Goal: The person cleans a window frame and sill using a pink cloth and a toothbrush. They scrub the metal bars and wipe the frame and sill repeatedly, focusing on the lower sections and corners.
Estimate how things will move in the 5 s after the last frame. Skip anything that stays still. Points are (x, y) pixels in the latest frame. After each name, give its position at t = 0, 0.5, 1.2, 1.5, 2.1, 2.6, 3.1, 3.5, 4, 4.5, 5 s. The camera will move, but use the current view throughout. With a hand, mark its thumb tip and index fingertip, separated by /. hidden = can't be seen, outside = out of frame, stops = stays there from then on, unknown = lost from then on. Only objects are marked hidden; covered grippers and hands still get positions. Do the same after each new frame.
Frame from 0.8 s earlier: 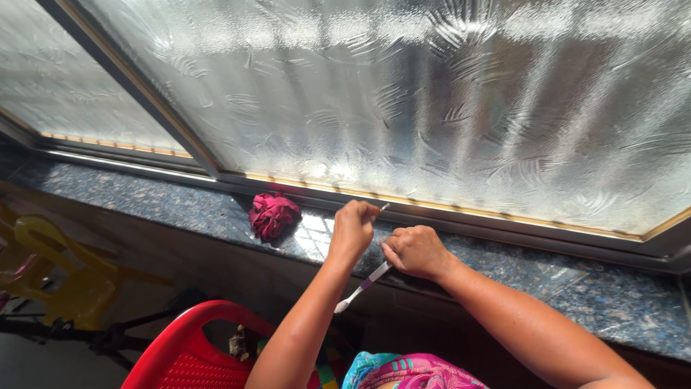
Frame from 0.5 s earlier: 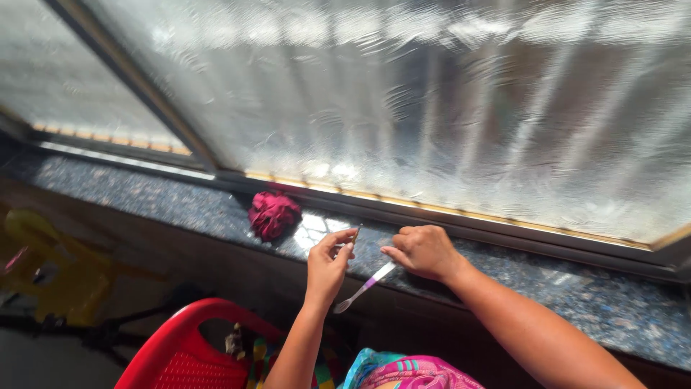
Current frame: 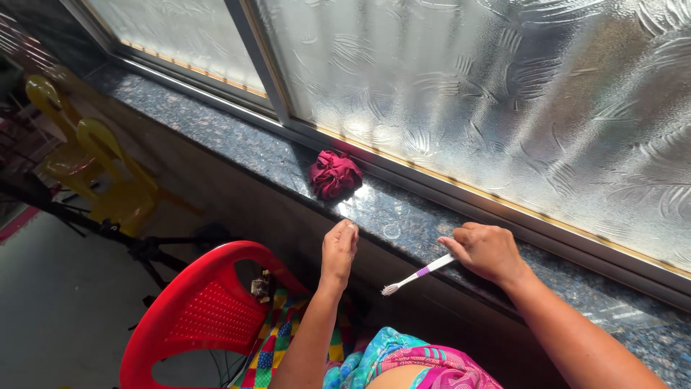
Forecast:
pink cloth: (335, 175) (335, 175) (337, 177) (347, 182) (211, 144) (357, 164) (279, 135) (348, 193) (399, 232) (596, 271) outside
white and purple toothbrush: (423, 271) (423, 273) (426, 276) (430, 275) (431, 282) (440, 278) (441, 272) (440, 241) (450, 224) stops
small yellow screwdriver: hidden hidden (306, 230) (307, 212) (173, 207) (297, 160) (314, 190) (332, 221) (360, 271) (360, 199) (402, 180)
left hand: (352, 225)/(354, 240) (344, 234)/(346, 231) (358, 206)/(354, 180) (350, 202)/(366, 195) (207, 166)/(214, 151) (345, 163)/(353, 154) (269, 136)/(263, 118) (327, 178)/(339, 169) (376, 232)/(379, 202) (408, 225)/(404, 197) (434, 210)/(451, 189)
right hand: (441, 241)/(460, 246) (442, 240)/(459, 246) (449, 243)/(464, 251) (454, 241)/(470, 250) (450, 245)/(459, 252) (466, 243)/(477, 248) (469, 240)/(476, 245) (477, 227)/(485, 240) (417, 275)/(431, 243) (638, 285)/(660, 265) outside

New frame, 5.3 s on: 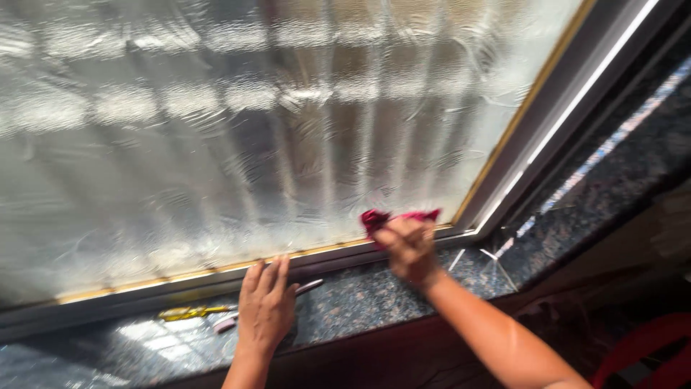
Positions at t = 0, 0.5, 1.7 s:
pink cloth: (391, 223) (455, 228) outside
right hand: (385, 239)/(372, 232) (473, 241)/(460, 223) (550, 97)/(545, 91)

